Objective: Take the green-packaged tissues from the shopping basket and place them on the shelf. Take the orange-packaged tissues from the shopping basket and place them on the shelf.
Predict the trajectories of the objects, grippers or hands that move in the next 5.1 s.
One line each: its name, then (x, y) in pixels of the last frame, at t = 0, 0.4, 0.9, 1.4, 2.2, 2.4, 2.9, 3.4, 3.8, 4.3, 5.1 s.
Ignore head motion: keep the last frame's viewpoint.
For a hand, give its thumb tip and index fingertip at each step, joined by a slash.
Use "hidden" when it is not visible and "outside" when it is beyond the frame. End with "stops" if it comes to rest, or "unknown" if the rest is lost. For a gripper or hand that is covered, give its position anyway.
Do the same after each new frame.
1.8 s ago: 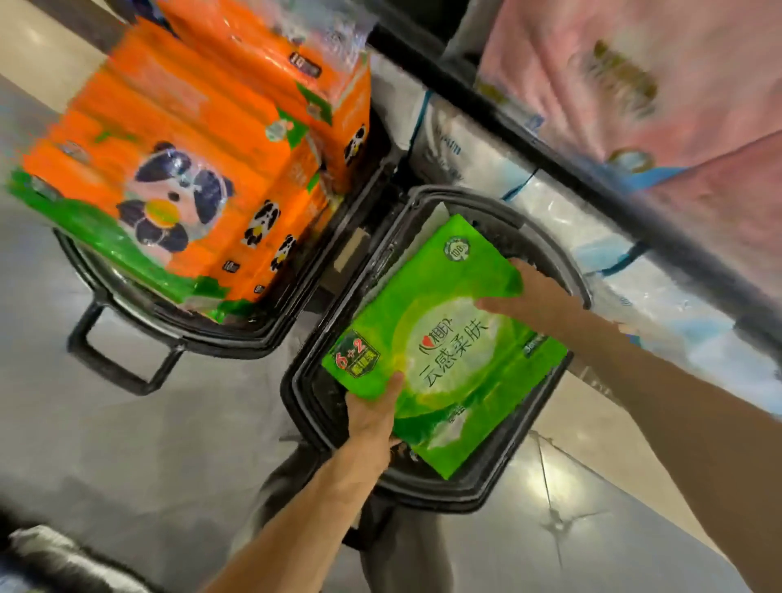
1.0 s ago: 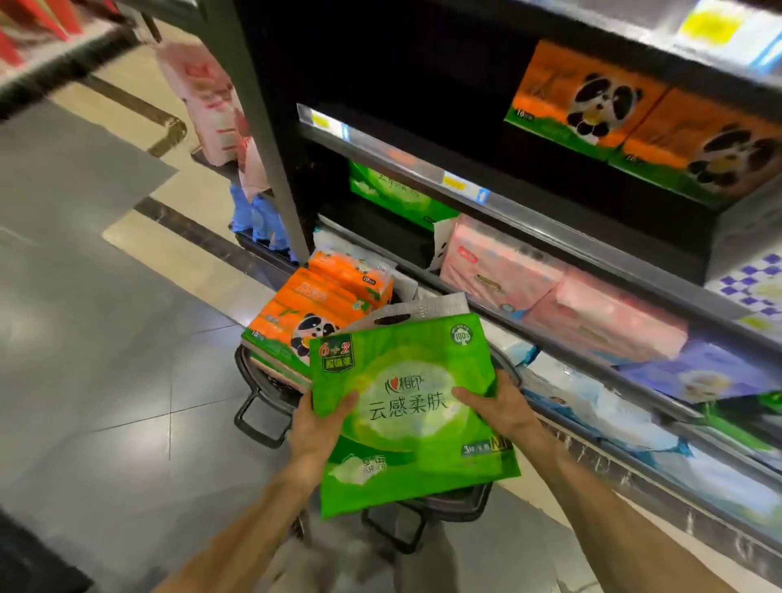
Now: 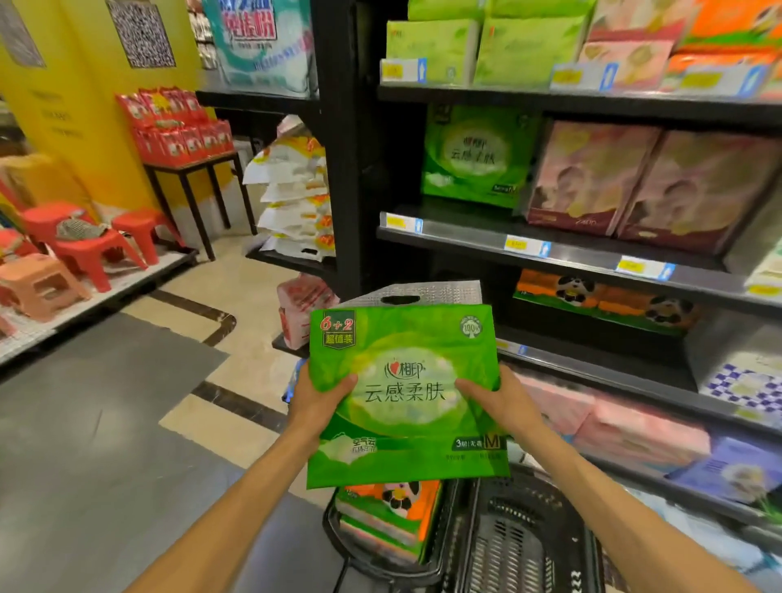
green tissue pack: (406, 394) (417, 286) (446, 205) (459, 172) (463, 177) (461, 174) (466, 174) stops
left hand: (358, 374)/(333, 359) (369, 270)/(348, 256) (404, 173)/(390, 175) (423, 141)/(414, 145) (428, 165)/(408, 140) (435, 163)/(408, 143) (436, 188)/(414, 152) (439, 189)/(418, 157) (434, 179)/(413, 145) (443, 187)/(435, 161) (401, 332)/(401, 310)
right hand: (460, 386)/(472, 374) (464, 276)/(482, 268) (492, 188)/(509, 202) (493, 142)/(514, 167) (508, 198)/(518, 210) (499, 184)/(525, 176) (496, 196)/(519, 172) (497, 195)/(517, 154) (510, 190)/(518, 191) (481, 199)/(503, 164) (418, 332)/(427, 298)

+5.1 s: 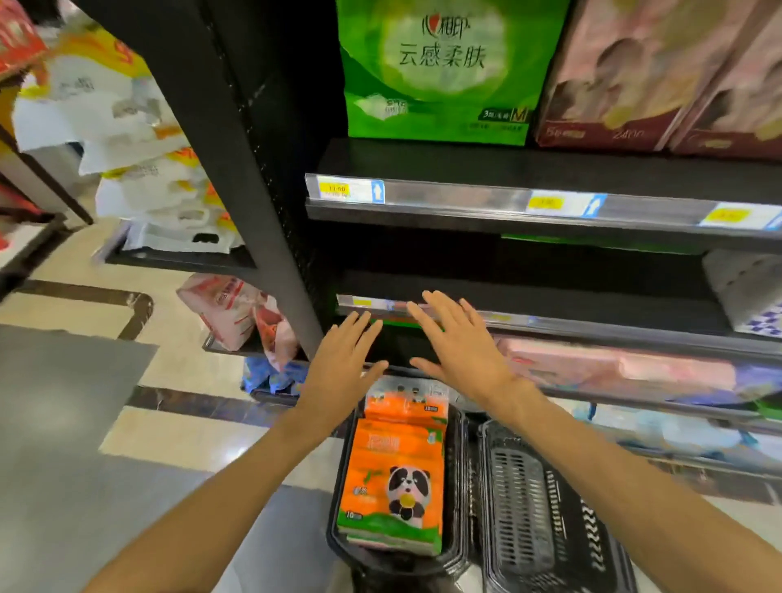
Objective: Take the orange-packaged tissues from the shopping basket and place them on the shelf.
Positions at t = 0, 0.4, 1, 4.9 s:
left hand: (385, 362)/(375, 323) (370, 439)/(357, 410) (373, 471)/(349, 446) unknown
right hand: (412, 360)/(414, 304) (411, 450)/(427, 406) (407, 475)/(439, 458) unknown

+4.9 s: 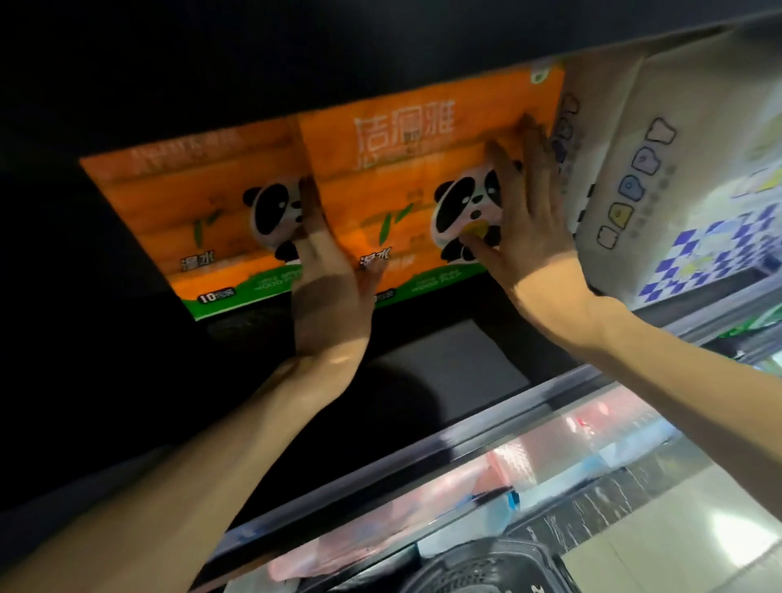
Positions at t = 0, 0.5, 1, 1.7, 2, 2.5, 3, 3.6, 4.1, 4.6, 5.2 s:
orange panda tissue pack: hidden hidden hidden outside outside outside outside outside outside hidden (80, 436)

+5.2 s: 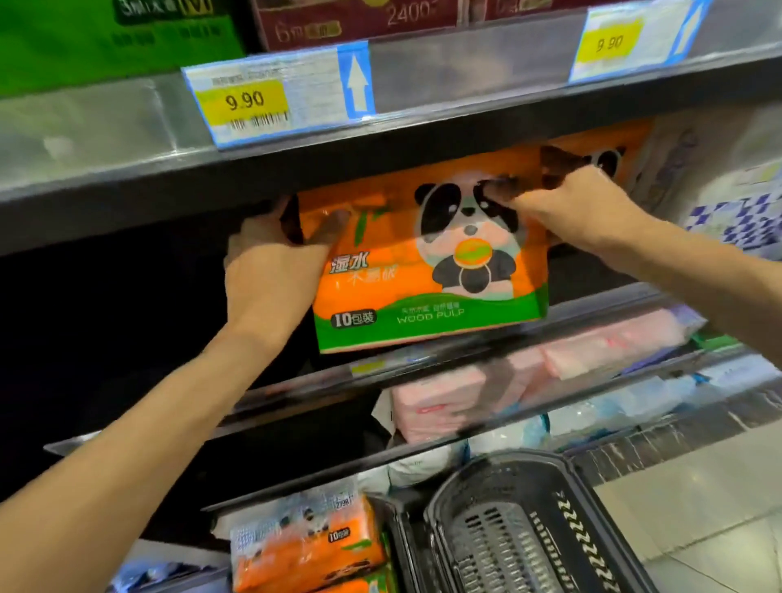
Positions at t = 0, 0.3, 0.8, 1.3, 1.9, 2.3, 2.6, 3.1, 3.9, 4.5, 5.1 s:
orange panda tissue pack: (428, 245) (411, 225) (404, 203) (399, 197) (398, 193) (405, 201) (412, 204) (357, 203) stops
orange panda tissue pack: (354, 586) (354, 586) (354, 586) (354, 586) (354, 586) (354, 586) (354, 586) (354, 586) (354, 586) outside outside
left hand: (345, 205)/(311, 202) (361, 224)/(312, 198) (373, 238)/(328, 209) (382, 228)/(345, 213) (382, 235)/(345, 227) (379, 238)/(349, 230) (354, 266)/(322, 221) (291, 383)/(277, 330) outside outside outside

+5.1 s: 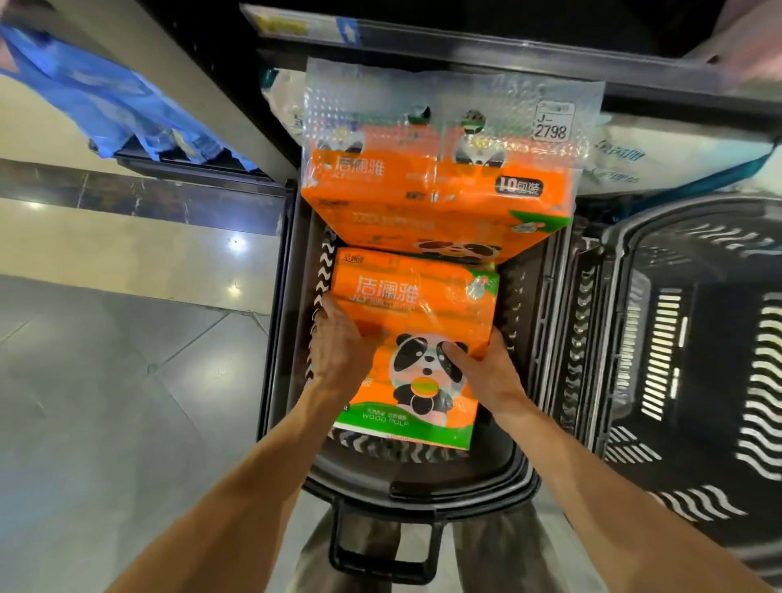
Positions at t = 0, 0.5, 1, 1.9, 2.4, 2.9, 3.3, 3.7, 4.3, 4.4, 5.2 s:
orange panda tissue pack: (412, 348) (418, 383) outside hidden hidden hidden hidden hidden hidden hidden hidden
left hand: (389, 330)/(334, 296) (384, 365)/(324, 331) (601, 444)/(487, 295) unknown
right hand: (444, 344)/(469, 325) (462, 380)/(493, 352) outside unknown

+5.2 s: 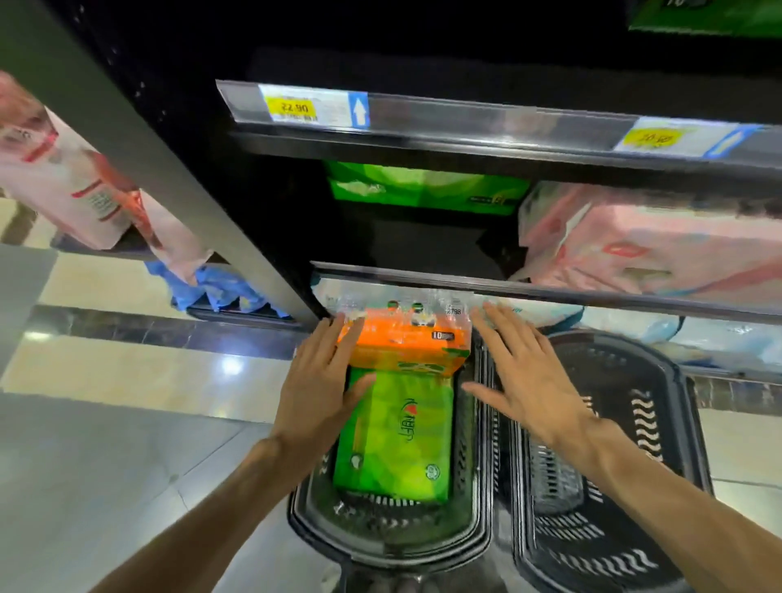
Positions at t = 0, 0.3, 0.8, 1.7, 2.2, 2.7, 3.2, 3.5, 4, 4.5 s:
orange panda tissue pack: (406, 339) (406, 339) (408, 339) (429, 362) (520, 380) (773, 252) outside outside outside outside
left hand: (374, 369)/(356, 319) (360, 372)/(340, 323) (368, 362)/(354, 339) (378, 374)/(355, 327) (486, 405)/(453, 308) outside outside outside outside outside
right hand: (459, 380)/(477, 310) (451, 377)/(481, 312) (446, 369)/(455, 332) (496, 370)/(520, 330) (678, 453)/(722, 372) outside outside outside outside outside

